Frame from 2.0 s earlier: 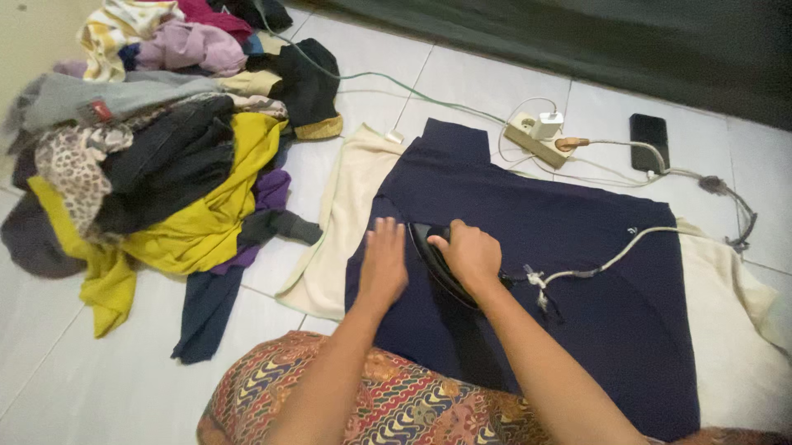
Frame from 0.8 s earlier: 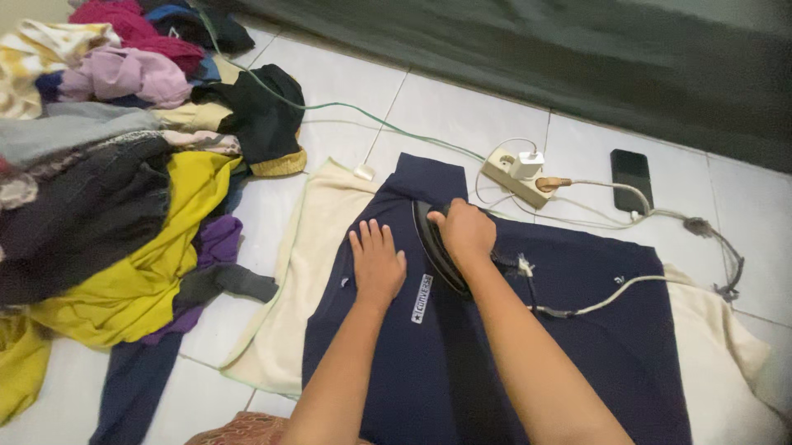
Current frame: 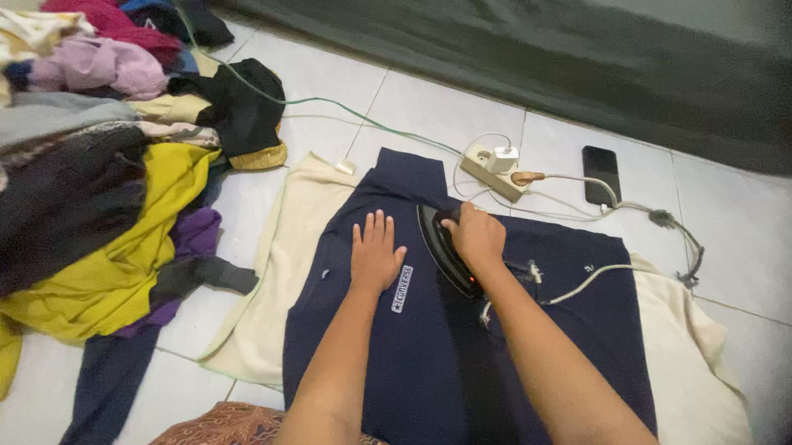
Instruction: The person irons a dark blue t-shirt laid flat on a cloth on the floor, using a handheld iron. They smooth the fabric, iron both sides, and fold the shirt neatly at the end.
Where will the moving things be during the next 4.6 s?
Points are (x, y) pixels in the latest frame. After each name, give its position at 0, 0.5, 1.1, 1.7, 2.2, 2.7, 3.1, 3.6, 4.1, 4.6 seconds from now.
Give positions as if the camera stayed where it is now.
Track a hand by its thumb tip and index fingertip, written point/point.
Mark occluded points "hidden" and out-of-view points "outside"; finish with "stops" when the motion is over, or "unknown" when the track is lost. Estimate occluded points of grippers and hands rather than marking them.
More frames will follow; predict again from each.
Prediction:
black electric iron: (449, 250) (450, 250) (453, 259) (453, 267) (481, 253) (501, 246) (523, 277) (536, 279) (578, 271) (602, 285)
left hand: (403, 248)/(387, 216) (404, 247)/(389, 215) (403, 246)/(390, 216) (416, 228)/(392, 212) (444, 240)/(437, 215) (461, 247)/(459, 217) (484, 251)/(477, 222) (483, 253)/(477, 222) (478, 250)/(474, 222) (540, 276)/(533, 242)
right hand: (443, 222)/(466, 220) (443, 223)/(465, 219) (444, 230)/(468, 232) (447, 240)/(468, 241) (479, 225)/(502, 229) (502, 215)/(522, 222) (521, 254)/(545, 260) (534, 253)/(559, 258) (579, 243)/(603, 250) (609, 260)/(634, 271)

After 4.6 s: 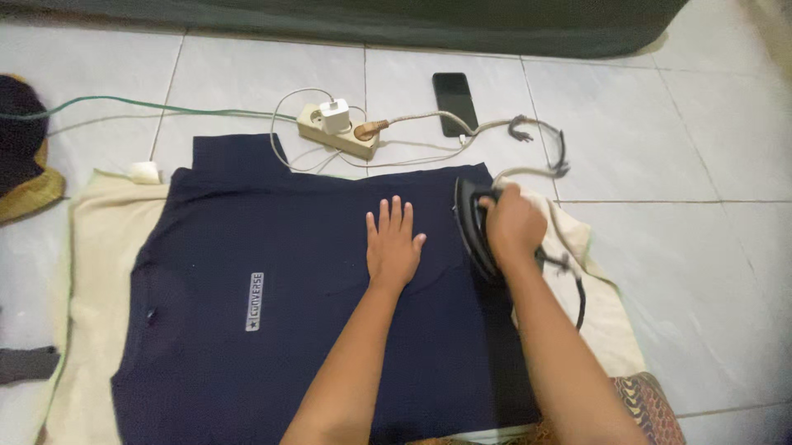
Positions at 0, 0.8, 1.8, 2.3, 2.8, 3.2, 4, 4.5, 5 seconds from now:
black electric iron: (481, 229) (477, 262) (478, 346) (494, 394) (486, 384) (472, 367) (436, 280) (440, 253) (462, 266)
left hand: (424, 237)/(408, 202) (400, 252)/(389, 218) (454, 428)/(455, 406) (451, 438)/(456, 427) (410, 419)/(413, 413) (408, 418)/(410, 414) (406, 352)/(382, 312) (404, 305)/(386, 267) (440, 314)/(423, 272)
right hand: (482, 201)/(507, 206) (464, 257)/(487, 241) (473, 355)/(482, 325) (495, 408)/(501, 374) (483, 395)/(506, 367) (466, 376)/(487, 345) (419, 261)/(450, 249) (425, 229)/(455, 225) (446, 245)/(475, 236)

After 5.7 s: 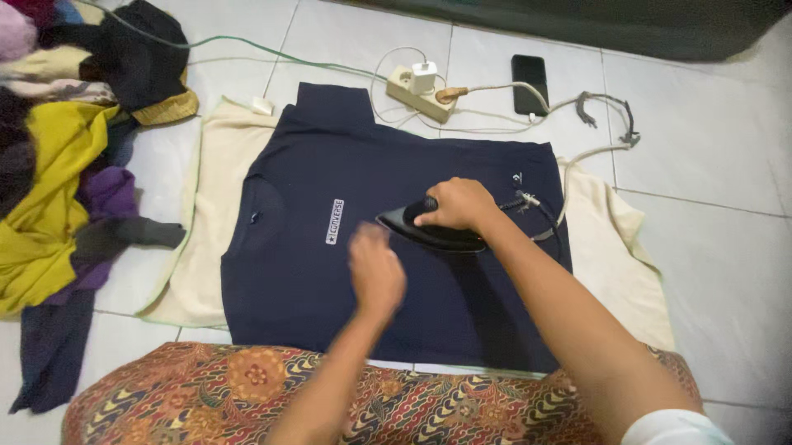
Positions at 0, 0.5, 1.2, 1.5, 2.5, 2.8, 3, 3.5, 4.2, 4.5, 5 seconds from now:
black electric iron: (433, 226) (417, 207) (408, 227) (401, 278) (547, 295) (469, 299) (409, 282) (556, 292) (376, 314) (331, 307) (296, 293)
left hand: (389, 251)/(380, 228) (357, 242)/(338, 215) (335, 238)/(345, 212) (337, 269)/(343, 228) (405, 330)/(413, 287) (394, 331)/(405, 319) (395, 333)/(400, 327) (389, 332)/(398, 324) (253, 267)/(242, 254) (264, 274)/(261, 271) (248, 264)/(243, 264)
right hand: (418, 225)/(435, 208) (401, 195)/(430, 182) (388, 221)/(417, 208) (385, 285)/(404, 256) (535, 276)/(568, 275) (453, 301)/(477, 278) (389, 283)/(412, 260) (547, 260)/(581, 266) (360, 327)/(386, 299) (311, 317)/(339, 291) (271, 292)/(303, 272)

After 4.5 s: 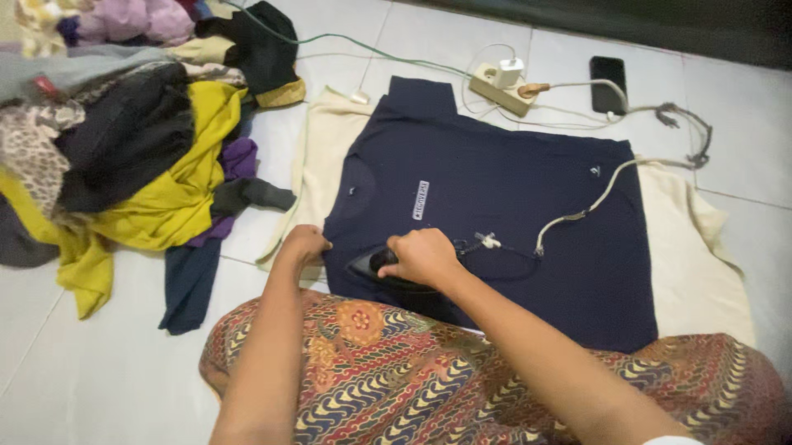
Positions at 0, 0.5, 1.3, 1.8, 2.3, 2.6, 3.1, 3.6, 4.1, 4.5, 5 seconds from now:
black electric iron: (396, 268) (366, 255) (386, 251) (384, 256) (378, 274) (366, 270) (416, 212) (384, 162) (390, 151) (415, 159) (514, 177)
left hand: (331, 248)/(328, 245) (317, 239)/(312, 239) (342, 245)/(319, 254) (326, 254)/(320, 255) (306, 229)/(307, 225) (327, 232)/(318, 225) (338, 227)/(345, 197) (374, 245)/(358, 214) (362, 153)/(353, 158) (359, 152)/(352, 145) (433, 159)/(420, 133)
right hand: (379, 275)/(403, 256) (346, 252)/(372, 238) (368, 242)/(395, 233) (365, 255)/(390, 238) (358, 289)/(380, 274) (347, 284)/(369, 266) (400, 198)/(428, 191) (367, 147)/(392, 139) (375, 133)/(398, 129) (401, 139)/(422, 139) (502, 156)/(530, 160)

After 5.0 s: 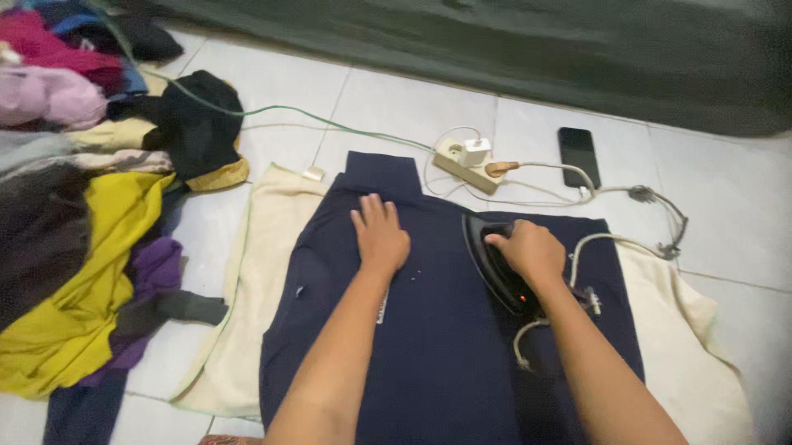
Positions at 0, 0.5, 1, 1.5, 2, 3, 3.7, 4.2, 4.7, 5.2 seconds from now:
black electric iron: (499, 263) (537, 261) (569, 327) (578, 295) (533, 306) (481, 441) (437, 418) (321, 409) (367, 386) (351, 354)
left hand: (404, 232)/(389, 201) (440, 251)/(422, 213) (492, 286)/(483, 246) (478, 275)/(472, 241) (506, 400)/(464, 343) (341, 386)/(334, 371) (289, 357)/(272, 335) (259, 334)/(248, 320) (286, 333)/(265, 315) (271, 345)/(259, 313)
right hand: (485, 240)/(516, 243) (535, 242)/(571, 245) (564, 303)/(599, 316) (563, 282)/(589, 277) (514, 298)/(537, 284) outside/(491, 438) (420, 427)/(447, 395) (299, 423)/(321, 392) (346, 387)/(378, 367) (330, 342)/(362, 329)

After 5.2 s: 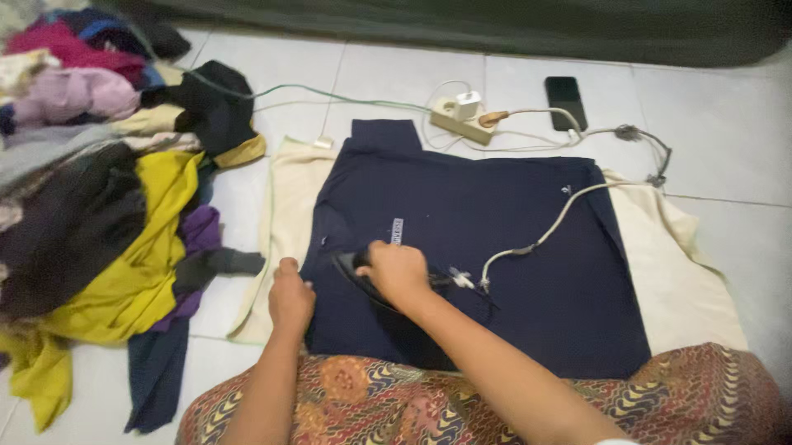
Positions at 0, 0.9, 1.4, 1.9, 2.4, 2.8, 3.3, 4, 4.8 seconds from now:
black electric iron: (374, 281) (446, 212) (579, 260) (564, 273) (563, 336) (540, 336) (557, 284) (678, 215) (697, 221)
left hand: (306, 287)/(293, 262) (405, 248)/(383, 218) (427, 210)/(424, 206) (489, 315)/(477, 293) (480, 335)/(449, 285) (423, 360)/(408, 294) (396, 311)/(375, 284) (584, 297)/(574, 257) (648, 303)/(634, 283)
right hand: (355, 272)/(381, 260) (433, 187)/(454, 183) (574, 238)/(599, 238) (552, 271)/(580, 266) (563, 345)/(572, 322) (529, 349)/(541, 324) (537, 281)/(564, 274) (699, 231)/(711, 238) (716, 239)/(718, 240)

